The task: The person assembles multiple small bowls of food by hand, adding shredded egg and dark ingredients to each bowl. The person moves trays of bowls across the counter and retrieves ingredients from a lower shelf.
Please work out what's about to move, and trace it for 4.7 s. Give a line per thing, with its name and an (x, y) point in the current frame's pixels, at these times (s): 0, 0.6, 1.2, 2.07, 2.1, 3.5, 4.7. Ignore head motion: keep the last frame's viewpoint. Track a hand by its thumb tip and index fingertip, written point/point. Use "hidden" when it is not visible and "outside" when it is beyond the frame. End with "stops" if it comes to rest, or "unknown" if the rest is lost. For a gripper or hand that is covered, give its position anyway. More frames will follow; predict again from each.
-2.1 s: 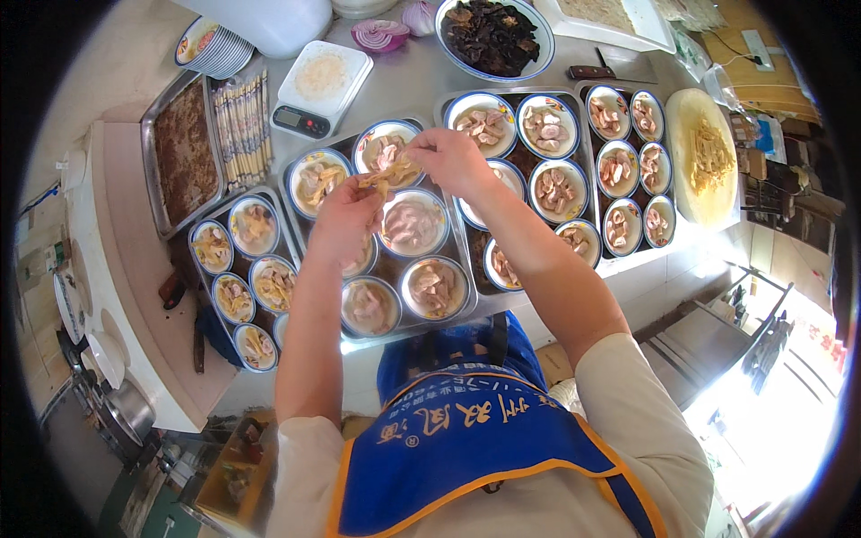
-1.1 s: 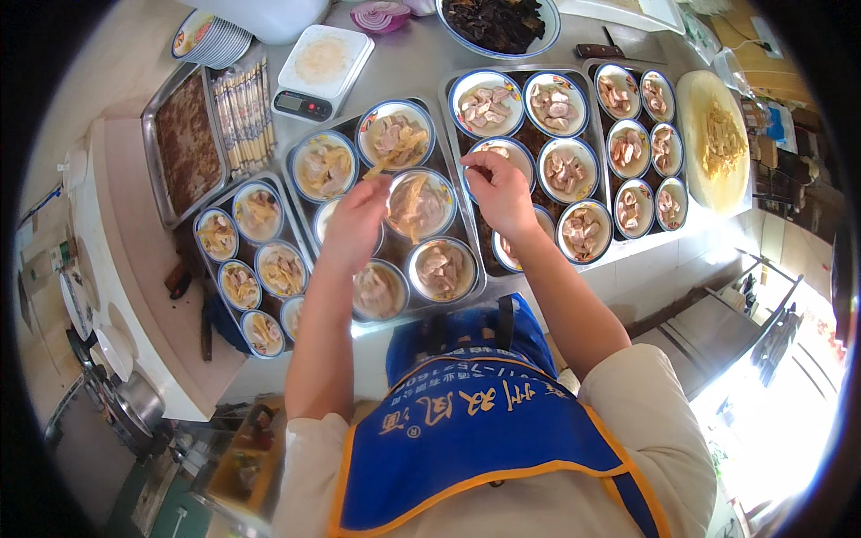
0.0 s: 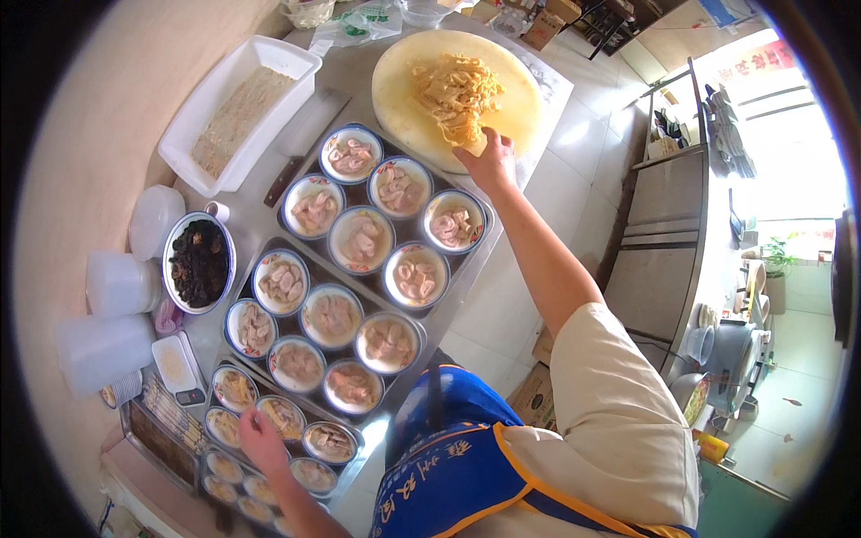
handful of yellow strips: (461, 128) (453, 102) (443, 90) (494, 62) (485, 61) (250, 438) (308, 464)
left hand: (260, 413)/(254, 410) (289, 417)/(288, 416) (297, 414)/(294, 412) (305, 398)/(303, 396) (306, 398)/(304, 395) (267, 462)/(263, 454) (321, 480)/(311, 476)
right hand: (456, 154)/(480, 131) (463, 114)/(463, 97) (434, 114)/(439, 105) (502, 47)/(498, 41) (498, 45)/(494, 40) (251, 430)/(240, 417) (311, 471)/(306, 457)

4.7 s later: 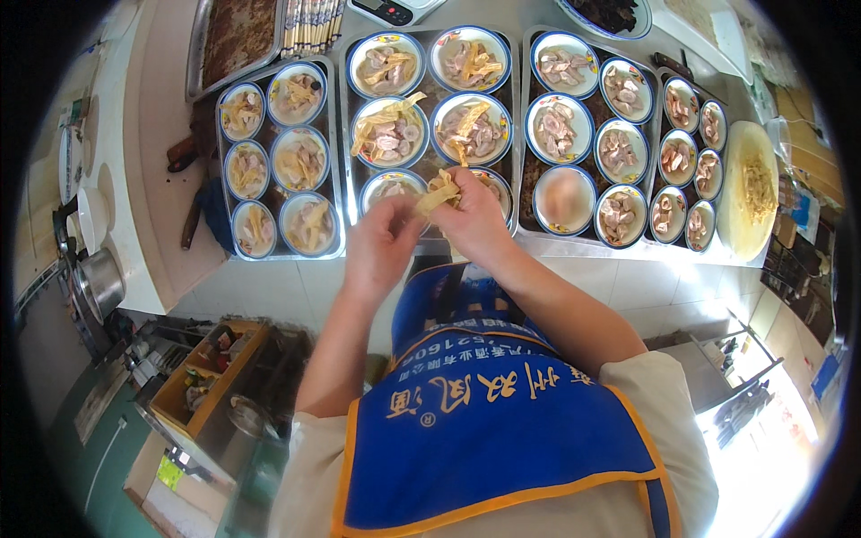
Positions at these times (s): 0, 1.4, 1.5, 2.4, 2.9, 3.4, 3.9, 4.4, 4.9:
handful of yellow strips: (440, 195) (527, 205) (539, 207) (582, 89) (619, 133) (651, 134) (644, 121) (674, 151) (645, 158)
left hand: (415, 224)/(409, 207) (462, 206)/(457, 200) (459, 206)/(455, 194) (565, 93)/(558, 90) (543, 51)/(536, 47) (607, 77)/(597, 61) (632, 106)/(624, 104) (597, 79)/(587, 72) (639, 141)/(635, 137)
right hand: (432, 204)/(438, 186) (515, 196)/(512, 189) (528, 198)/(526, 190) (595, 94)/(585, 89) (621, 99)/(614, 100) (657, 109)/(653, 110) (655, 102)/(650, 100) (687, 131)/(683, 132) (660, 136)/(648, 133)

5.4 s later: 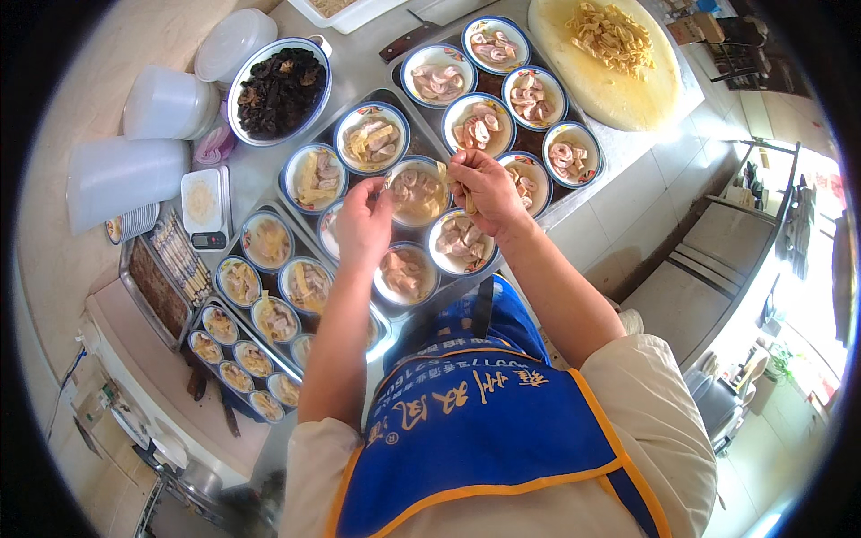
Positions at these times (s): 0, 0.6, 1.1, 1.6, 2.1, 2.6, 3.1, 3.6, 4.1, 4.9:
handful of yellow strips: (460, 191) (504, 205) (484, 249) (486, 248) (505, 261) hidden hidden hidden hidden hidden
handful of yellow strips: hidden hidden hidden hidden hidden hidden (629, 39) (613, 23) (663, 34) (475, 124)
left hand: (391, 192)/(382, 183) (408, 203)/(406, 187) (399, 198)/(392, 190) (414, 244)/(412, 233) (416, 245)/(411, 228) (337, 252)/(332, 244) (374, 230)/(372, 223) (386, 212)/(383, 206) (391, 202)/(389, 196) (424, 206)/(395, 143)
right hand: (448, 167)/(454, 165) (512, 182)/(513, 178) (468, 229)/(465, 224) (492, 228)/(478, 223) (503, 232)/(495, 228) (469, 218)/(468, 202) (652, 81)/(661, 89) (609, 32)/(619, 21) (671, 30)/(665, 23) (502, 104)/(474, 89)

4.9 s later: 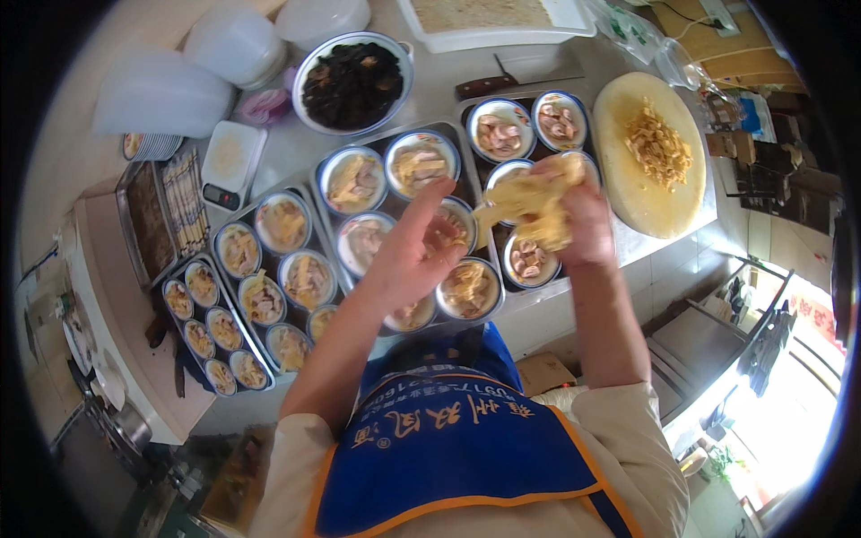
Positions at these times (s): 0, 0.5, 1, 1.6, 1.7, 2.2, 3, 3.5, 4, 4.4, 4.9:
handful of yellow strips: (534, 202) (410, 238) (423, 250) (432, 246) (435, 246) (433, 281) (475, 287) (469, 247) (510, 161) (487, 143) (448, 146)
left hand: (456, 252)/(450, 186) (353, 251)/(349, 239) (374, 262)/(376, 226) (351, 259)/(347, 251) (350, 259)/(344, 252) (408, 293)/(415, 261) (398, 314)/(377, 279) (464, 243)/(466, 222) (496, 158)/(499, 142) (455, 136)/(450, 122) (433, 142)/(429, 124)
right hand: (559, 189)/(541, 167) (416, 222)/(408, 212) (431, 234)/(419, 223) (435, 234)/(424, 216) (442, 236)/(430, 215) (440, 260)/(426, 251) (481, 272)/(467, 260) (482, 240)/(468, 228) (521, 152)/(509, 152) (524, 119)/(511, 120) (529, 113)/(517, 112)

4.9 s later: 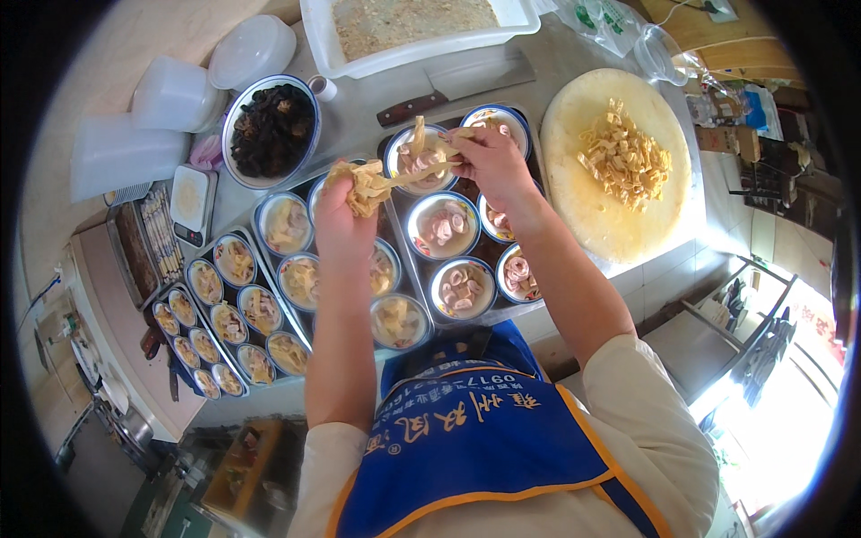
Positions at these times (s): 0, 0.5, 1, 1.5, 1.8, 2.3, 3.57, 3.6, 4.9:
handful of yellow strips: (363, 186) (383, 175) (420, 146) (452, 150) (435, 154) (423, 163) (408, 213) (407, 217) (369, 255)
left hand: (352, 180)/(349, 161) (358, 166)/(358, 146) (405, 133)/(405, 118) (441, 135)/(443, 122) (427, 142)/(432, 132) (413, 151)/(421, 139) (405, 205)/(409, 191) (400, 212)/(405, 198) (365, 248)/(366, 238)
right hand: (456, 137)/(445, 136) (433, 191)/(431, 167) (516, 148)/(518, 147) (481, 141)/(476, 134) (513, 132)/(509, 130) (500, 143)/(503, 128) (533, 219)/(534, 214) (525, 221)/(526, 216) (463, 228)/(465, 213)

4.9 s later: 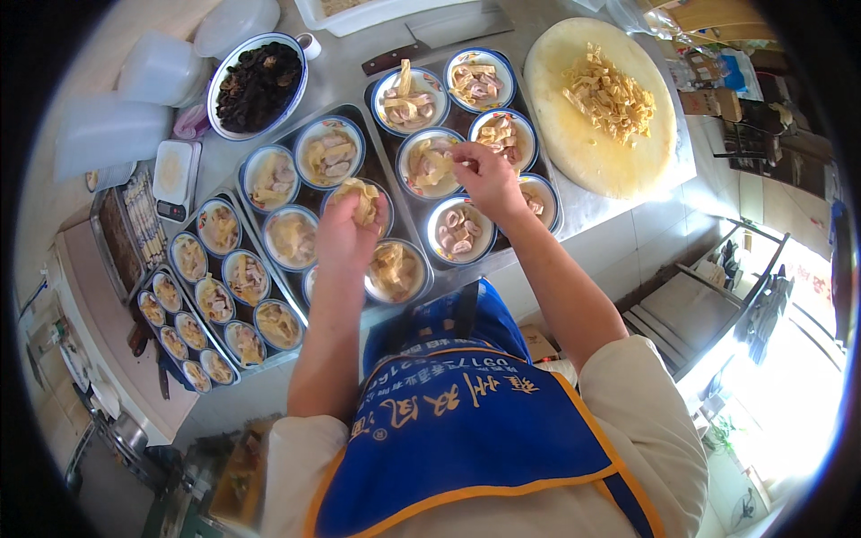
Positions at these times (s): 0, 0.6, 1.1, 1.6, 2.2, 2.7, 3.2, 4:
handful of yellow strips: (359, 200) (423, 230) (402, 225) (410, 213) hidden hidden hidden hidden
left hand: (354, 193)/(355, 184) (419, 221)/(423, 212) (402, 224)/(402, 218) (408, 213)/(412, 206) (481, 194)/(481, 178) (451, 192)/(450, 184) (432, 186)/(428, 180) (247, 123)/(228, 99)
right hand: (455, 166)/(456, 153) (449, 226)/(446, 218) (478, 229)/(478, 227) (514, 229)/(515, 222) (604, 153)/(604, 145) (571, 115)/(573, 117) (524, 207)/(521, 191) (517, 166)/(517, 150)

